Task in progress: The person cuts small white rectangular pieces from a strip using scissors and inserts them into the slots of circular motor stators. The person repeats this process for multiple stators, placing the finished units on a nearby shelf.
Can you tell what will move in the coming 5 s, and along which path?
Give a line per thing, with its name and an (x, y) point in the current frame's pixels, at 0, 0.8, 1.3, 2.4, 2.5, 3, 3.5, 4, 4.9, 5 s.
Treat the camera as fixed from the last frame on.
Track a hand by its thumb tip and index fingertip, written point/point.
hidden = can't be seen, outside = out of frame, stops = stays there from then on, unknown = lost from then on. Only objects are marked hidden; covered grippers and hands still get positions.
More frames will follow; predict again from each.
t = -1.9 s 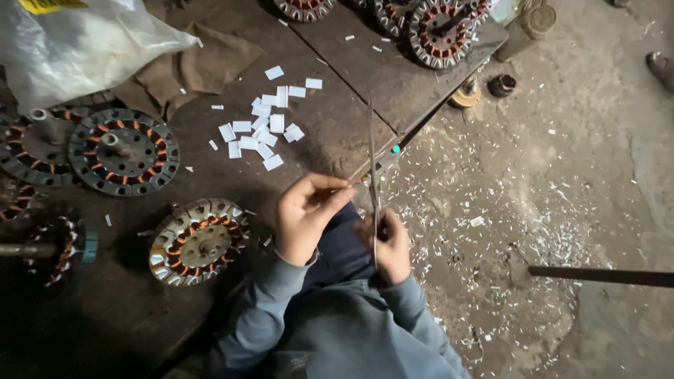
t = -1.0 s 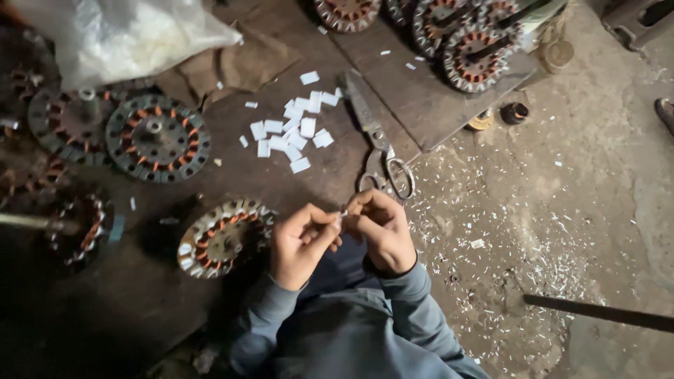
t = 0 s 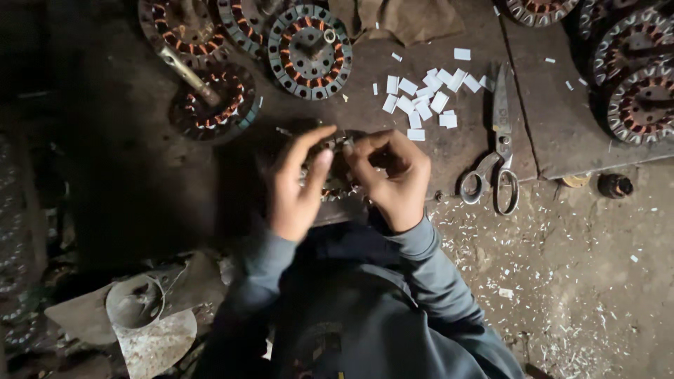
large metal scissors: (501, 143) (501, 143) (501, 143) (491, 193) (482, 198) (443, 219) (452, 227) (449, 239) (474, 213) (503, 186)
brass-toned stator with white inserts: (335, 168) (338, 200) (347, 190) (370, 182) stops
small white paper piece: (347, 145) (358, 191) hidden hidden hidden hidden hidden hidden hidden hidden
small white paper piece: (416, 135) (416, 135) (416, 135) (428, 151) (418, 178) (413, 177) (439, 194) (459, 210) (455, 196) (454, 205)
left hand: (329, 149)/(330, 126) (349, 208)/(335, 176) (351, 193)/(344, 173) (457, 213)/(466, 164) (448, 216)/(454, 193) (456, 200)/(456, 186) (461, 208)/(468, 196) (480, 214)/(488, 205) (488, 208)/(484, 196) (489, 220)/(488, 204)
right hand: (350, 151)/(361, 152) (361, 206)/(371, 176) (366, 190)/(381, 173) (490, 234)/(493, 224) (474, 237)/(477, 237) (433, 262)/(450, 253) (437, 261)/(465, 253) (440, 263)/(451, 267) (456, 245)/(460, 249) (483, 220)/(491, 219)

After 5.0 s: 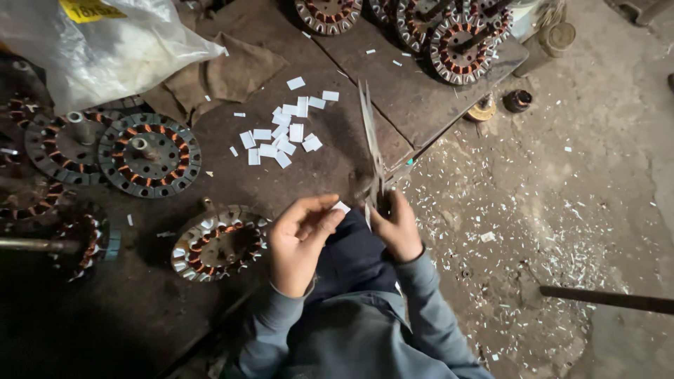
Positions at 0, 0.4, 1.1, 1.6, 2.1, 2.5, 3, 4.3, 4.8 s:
large metal scissors: (376, 166) (363, 142) (363, 142) (363, 142) (363, 142) (363, 142) (363, 142) (367, 156) (390, 218)
brass-toned stator with white inserts: (219, 244) (219, 244) (219, 244) (204, 266) (219, 264) (246, 251) (249, 253) (233, 232) (233, 232)
small white paper piece: (340, 208) (333, 207) (276, 271) (197, 250) (242, 258) (273, 244) hidden hidden hidden
left hand: (336, 216)/(333, 203) (326, 215)/(323, 203) (270, 276)/(256, 286) (187, 264)/(172, 242) (226, 285)/(207, 257) (247, 268)/(231, 244) (260, 258)/(237, 245) (316, 132)/(315, 120) (311, 146)/(312, 134)
right hand: (366, 207)/(374, 201) (346, 206)/(342, 198) (279, 283)/(272, 273) (202, 261)/(196, 248) (248, 273)/(236, 259) (271, 255)/(276, 234) (279, 247)/(277, 225) (369, 209)/(386, 188) (374, 265)/(374, 263)

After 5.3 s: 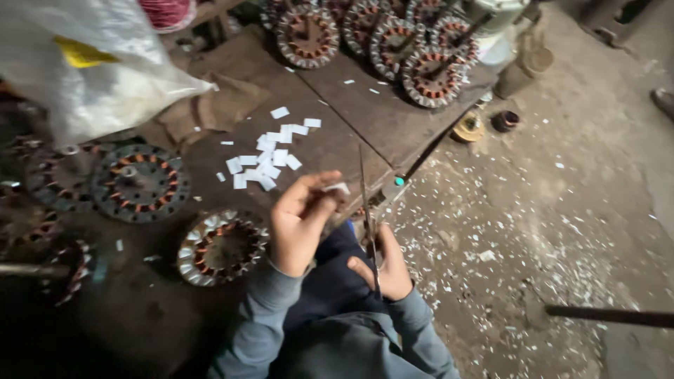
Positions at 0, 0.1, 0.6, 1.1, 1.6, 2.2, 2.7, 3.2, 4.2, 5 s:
large metal scissors: (370, 221) (359, 222) (354, 223) (355, 230) (355, 229) (351, 159) (351, 153) stops
brass-toned stator with white inserts: (223, 248) (223, 248) (223, 248) (223, 248) (223, 248) (223, 248) (223, 248) (223, 248) (191, 286) (197, 280)
small white paper piece: (337, 188) (343, 195) (336, 200) (331, 203) (329, 213) (318, 212) (320, 241) (294, 262) (189, 258) hidden
left hand: (335, 196)/(338, 179) (335, 204)/(337, 187) (325, 212)/(324, 195) (327, 206)/(326, 198) (323, 217)/(321, 209) (312, 218)/(313, 207) (317, 247)/(315, 250) (292, 260)/(283, 264) (208, 276)/(173, 267) (183, 273)/(170, 269)
right hand: (346, 260)/(365, 233) (342, 260)/(361, 231) (344, 253)/(367, 253) (343, 261)/(363, 264) (344, 260)/(363, 263) (346, 203)/(345, 187) (328, 242)/(326, 239) (296, 271)/(297, 258) (193, 257)/(204, 251) (187, 264)/(188, 244)

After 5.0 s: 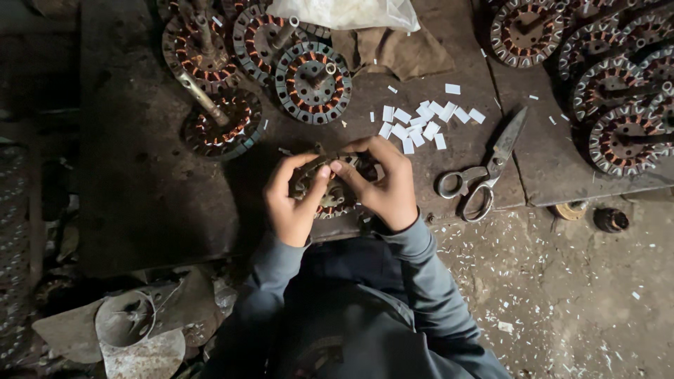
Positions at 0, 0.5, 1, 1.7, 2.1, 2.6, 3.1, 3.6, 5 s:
large metal scissors: (494, 166) (494, 167) (488, 177) (444, 245) (446, 226) (434, 235) (488, 182) (495, 176) (495, 176)
brass-toned stator with white inserts: (335, 184) (344, 184) (342, 184) (342, 184) (342, 184) (342, 184) (342, 184) (342, 184) (336, 198)
small white paper piece: (440, 141) (440, 141) (440, 141) (465, 171) (475, 199) (470, 202) (446, 201) (431, 219) (346, 197)
left hand: (324, 169)/(316, 157) (332, 163)/(325, 150) (455, 176)/(461, 165) (475, 182)/(480, 173) (466, 202)/(478, 190) (467, 208)/(468, 199) (446, 204)/(449, 195) (428, 220)/(424, 219) (337, 213)/(333, 185)
right hand: (334, 165)/(348, 149) (470, 183)/(478, 179) (468, 207)/(496, 207) (427, 271)/(442, 254) (426, 254)/(450, 247) (424, 256)/(438, 273) (470, 210)/(489, 199) (443, 224)/(442, 220) (349, 201)/(357, 195)

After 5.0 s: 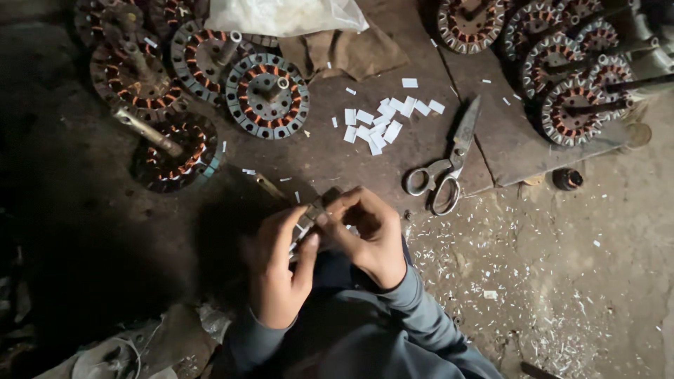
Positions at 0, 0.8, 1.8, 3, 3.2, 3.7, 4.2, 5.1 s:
brass-toned stator with white inserts: (309, 219) (315, 236) (334, 226) (450, 209) (517, 97) (519, 56) (500, 62) (497, 24)
left hand: (313, 236)/(303, 208) (323, 238)/(312, 222) (337, 230)/(329, 211) (455, 213)/(485, 210) (435, 102)/(463, 37) (507, 4)/outside (491, 19)/(519, 1) (230, 207)/(211, 143)
right hand: (322, 219)/(329, 211) (333, 234)/(337, 210) (517, 157)/(533, 146) (464, 192)/(463, 199) (548, 97)/(546, 99) (537, 52)/(538, 56) (511, 65)/(526, 55) (498, 104)/(508, 107)

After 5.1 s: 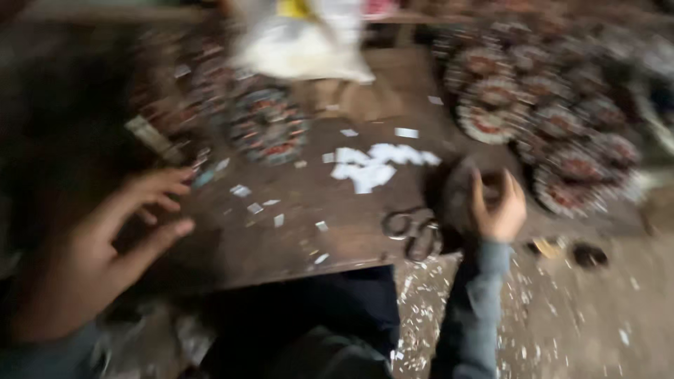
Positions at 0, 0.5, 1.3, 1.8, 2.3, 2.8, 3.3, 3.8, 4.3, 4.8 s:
large metal scissors: (442, 216) (442, 216) (442, 216) (442, 216) (442, 216) (442, 216) (442, 216) (442, 216) (429, 213) (450, 219)
dark stator with teal edge: (184, 163) (151, 182) (106, 162) (74, 167) (91, 158) stops
rusty brown stator: (163, 95) (163, 95) (163, 95) (163, 95) (155, 94) (172, 121) (250, 219) (316, 232) (307, 230) (318, 236)
left hand: (182, 226)/(179, 171) (186, 207)/(157, 176) (89, 145)/(86, 154) (41, 145)/(23, 143) (176, 74)/(155, 58) (183, 98)/(166, 86) (230, 152)/(235, 162) (308, 184)/(312, 198) (299, 202)/(296, 197) (396, 244)/(403, 223)
right hand: (477, 176)/(487, 180) (420, 207)/(435, 196) (426, 204)/(440, 196) (427, 200)/(444, 194) (425, 202)/(439, 192) (424, 200)/(438, 192) (411, 206)/(426, 192) (344, 219)/(343, 209) (387, 220)/(395, 215) (432, 247)/(455, 249)

